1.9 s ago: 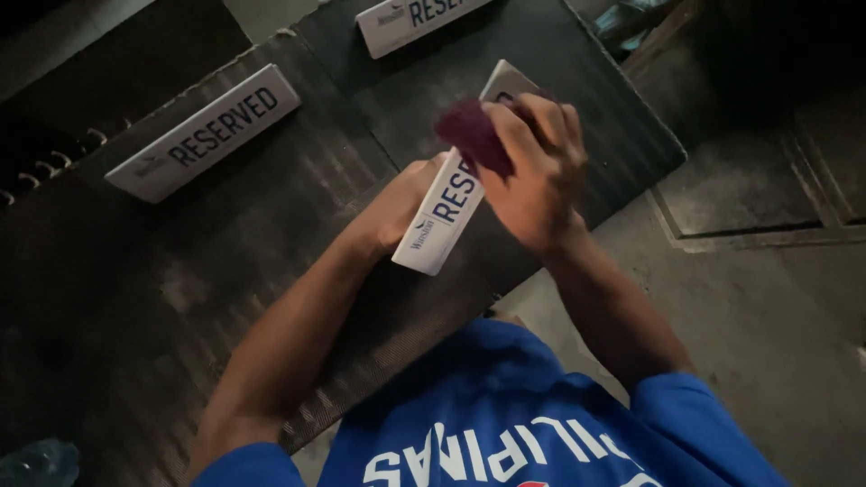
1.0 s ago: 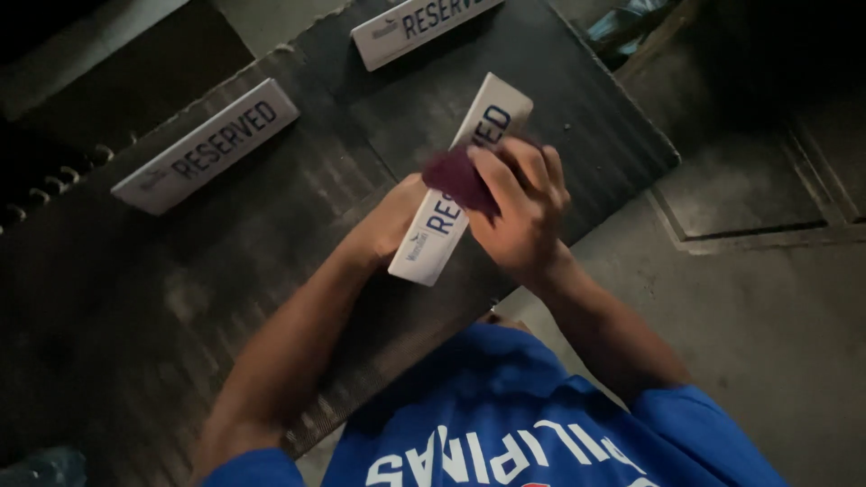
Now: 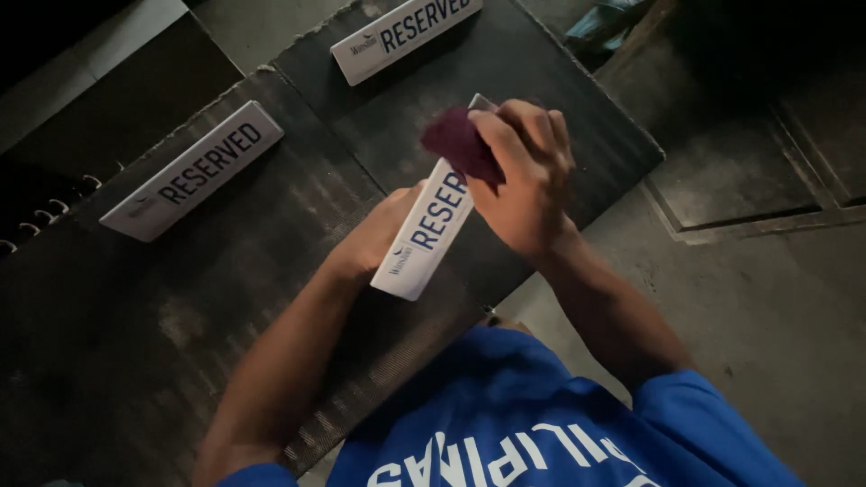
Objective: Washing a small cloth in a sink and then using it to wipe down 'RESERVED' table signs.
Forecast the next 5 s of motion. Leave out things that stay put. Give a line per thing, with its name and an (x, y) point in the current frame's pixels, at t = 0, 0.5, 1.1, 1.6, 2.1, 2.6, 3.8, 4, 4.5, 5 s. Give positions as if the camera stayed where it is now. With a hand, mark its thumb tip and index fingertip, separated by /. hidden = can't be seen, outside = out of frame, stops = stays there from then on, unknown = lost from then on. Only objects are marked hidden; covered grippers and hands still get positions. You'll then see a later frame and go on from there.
white RESERVED table sign: (447, 199) (455, 208) (455, 216) (451, 209) (452, 195) (430, 179) (442, 188) (456, 180) (444, 189) (409, 170)
small maroon cloth: (463, 143) (501, 130) (533, 156) (504, 154) (482, 136) (411, 244) (411, 271) (410, 262) (487, 92) (440, 234)
left hand: (443, 213)/(453, 203) (427, 197)/(451, 220) (435, 201)/(452, 245) (428, 185)/(455, 221) (443, 236)/(459, 214) (368, 255)/(437, 195) (432, 241)/(455, 203) (421, 173)/(457, 205) (423, 176)/(457, 203) (412, 183)/(431, 179)
right hand: (476, 158)/(479, 116) (489, 141)/(511, 97) (516, 147)/(524, 123) (491, 162)/(514, 118) (485, 171)/(479, 132) (417, 260)/(404, 243) (423, 268)/(415, 254) (423, 263)/(413, 243) (493, 84)/(490, 64) (430, 242)/(425, 232)

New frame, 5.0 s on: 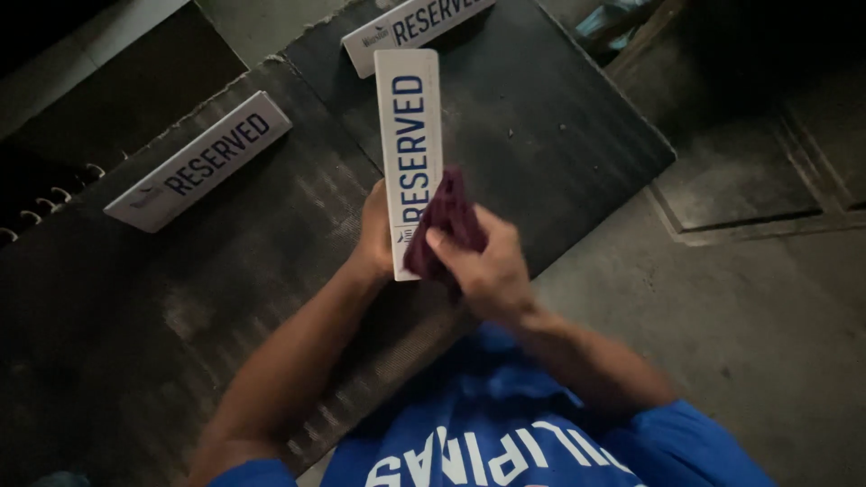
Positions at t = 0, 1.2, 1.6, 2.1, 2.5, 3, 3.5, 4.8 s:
white RESERVED table sign: (413, 165) (404, 164) (425, 186) (420, 160) (423, 192) (430, 198) (433, 193) (433, 149)
small maroon cloth: (444, 230) (453, 182) (452, 117) (412, 260) (442, 187) (460, 144) (467, 136) (586, 131)
left hand: (416, 178)/(435, 175) (366, 144)/(407, 147) (428, 167)/(436, 138) (410, 148)/(426, 132) (422, 164)/(444, 143) (438, 171)/(458, 148) (440, 178)/(455, 150) (403, 122)/(444, 102)
right hand: (433, 237)/(429, 227) (444, 208)/(442, 169) (457, 123)/(444, 82) (422, 281)/(404, 260) (423, 218)/(419, 193) (471, 168)/(465, 135) (474, 155)/(469, 126) (604, 102)/(602, 96)

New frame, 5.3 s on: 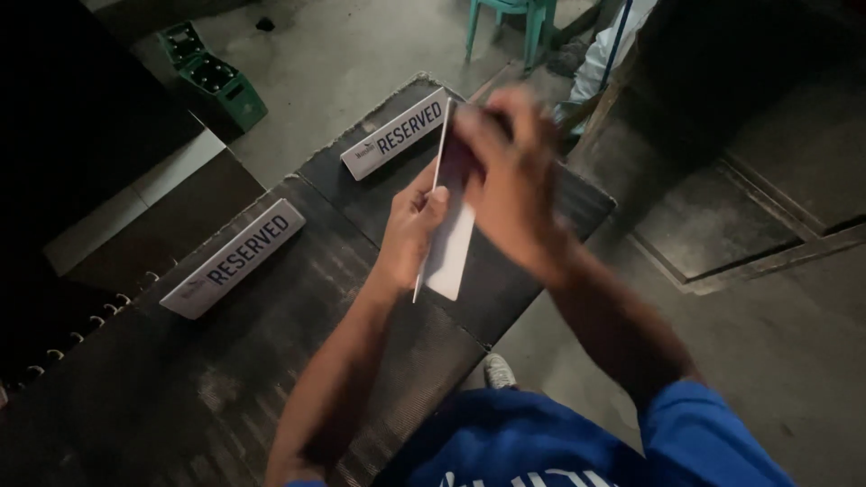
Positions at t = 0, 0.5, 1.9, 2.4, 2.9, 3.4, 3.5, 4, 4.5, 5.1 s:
white RESERVED table sign: (447, 200) (437, 176) (441, 238) (461, 224) (466, 236) (461, 226) stops
small maroon cloth: (467, 149) (450, 198) (494, 159) (467, 231) (451, 263) (435, 296) (436, 302) (431, 303) (446, 287) (446, 304)
left hand: (443, 188)/(459, 152) (448, 179)/(432, 128) (426, 254)/(432, 226) (450, 245)/(452, 219) (459, 253)/(468, 233) (457, 230)/(461, 228) (459, 233)/(464, 233) (454, 234)/(462, 237) (455, 240)/(464, 238) (451, 244)/(464, 231)
right hand: (473, 166)/(464, 119) (446, 225)/(440, 204) (478, 188)/(496, 140) (456, 250)/(454, 239) (454, 269)/(453, 261) (443, 287)/(440, 266) (440, 311)/(432, 292) (442, 296)/(437, 287) (432, 314)/(420, 292) (445, 312)/(438, 316)

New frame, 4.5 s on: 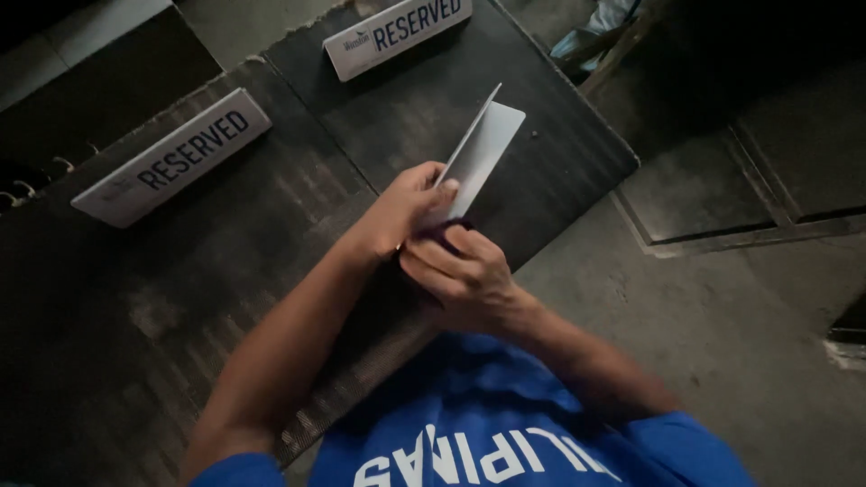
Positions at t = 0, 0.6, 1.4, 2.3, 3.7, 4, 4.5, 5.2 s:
white RESERVED table sign: (463, 170) (477, 167) (465, 153) (475, 176) (541, 214) (518, 195) (515, 208) (544, 191)
small maroon cloth: (440, 239) (435, 255) (429, 251) (462, 167) (608, 158) (588, 157) (557, 196) (561, 224)
left hand: (457, 184)/(465, 181) (453, 189)/(468, 174) (445, 175)/(454, 160) (472, 207)/(476, 181) (492, 237)/(473, 215) (477, 188)/(467, 216) (497, 214)/(465, 220) (507, 220)/(491, 157)
right hand: (419, 267)/(410, 242) (432, 264)/(424, 268) (425, 253)/(422, 240) (492, 182)/(500, 133) (580, 194)/(565, 144) (585, 164)/(606, 124) (562, 174)/(571, 155) (580, 164)/(573, 129)

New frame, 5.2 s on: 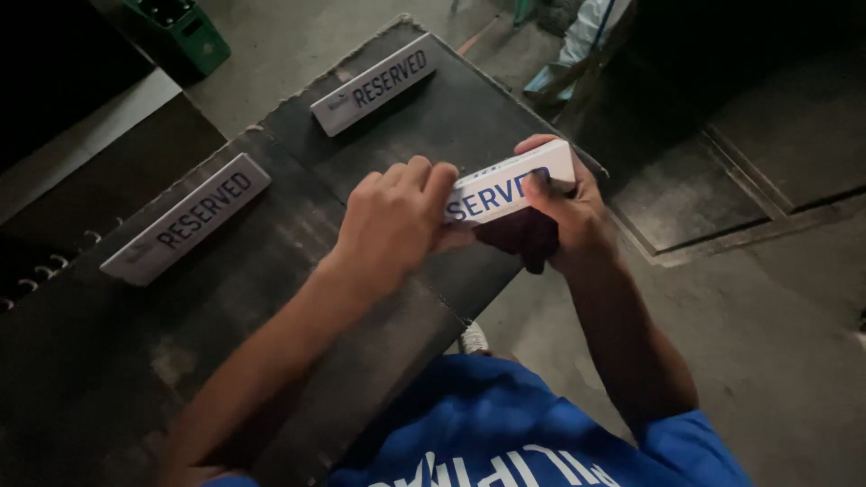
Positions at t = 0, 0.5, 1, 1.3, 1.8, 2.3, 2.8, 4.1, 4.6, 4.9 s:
white RESERVED table sign: (476, 199) (301, 183) (194, 209) (190, 213) (187, 209) (183, 212) (179, 220) stops
small maroon cloth: (521, 233) (421, 189) (286, 183) (275, 165) (393, 178) (399, 171) (412, 172) (466, 165) (483, 135) (406, 215)
white RESERVED table sign: (375, 85) (375, 85) (375, 85) (375, 85) (375, 85) (375, 85) (371, 83) (466, 153) (472, 158) (468, 147)
left hand: (472, 235)/(449, 181) (294, 196)/(280, 185) (194, 222)/(174, 211) (192, 230)/(176, 212) (263, 175)/(264, 165) (251, 186)/(261, 167) (344, 106)/(328, 72) (461, 149)/(480, 152) (461, 173)/(482, 163) (459, 170)/(475, 163)
right hand: (526, 177)/(519, 149) (379, 166)/(372, 107) (255, 166)/(242, 141) (258, 178)/(250, 143) (365, 142)/(374, 119) (391, 159)/(398, 151) (407, 156)/(410, 153) (456, 172)/(454, 157) (479, 121)/(481, 119) (513, 74)/(517, 68)

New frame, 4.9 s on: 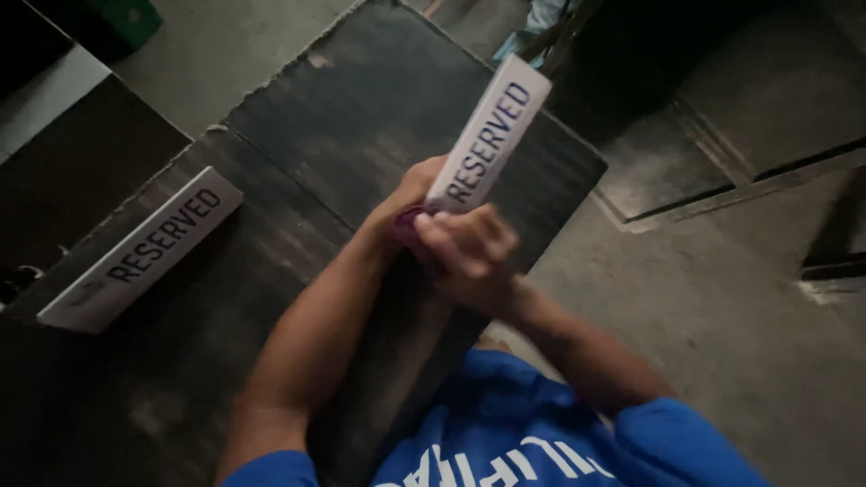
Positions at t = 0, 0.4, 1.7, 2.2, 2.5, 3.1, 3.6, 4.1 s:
small maroon cloth: (415, 231) (493, 134) (444, 216) (439, 220) (523, 81) (474, 151) (495, 118) (498, 101)
white RESERVED table sign: (480, 152) (475, 168) (488, 153) (489, 161) (485, 173) stops
left hand: (467, 175)/(484, 165) (467, 171)/(487, 171) (469, 183)/(482, 184) (471, 175)/(484, 176) (471, 172)/(491, 184) (472, 187)/(483, 186) (468, 178)/(488, 180) (471, 171)/(489, 172)
right hand: (534, 69)/(538, 62) (467, 184)/(467, 168) (463, 203)/(467, 185) (511, 112)/(508, 100) (525, 91)/(533, 67) (490, 154)/(489, 143) (499, 141)/(499, 123) (510, 108)/(516, 92)

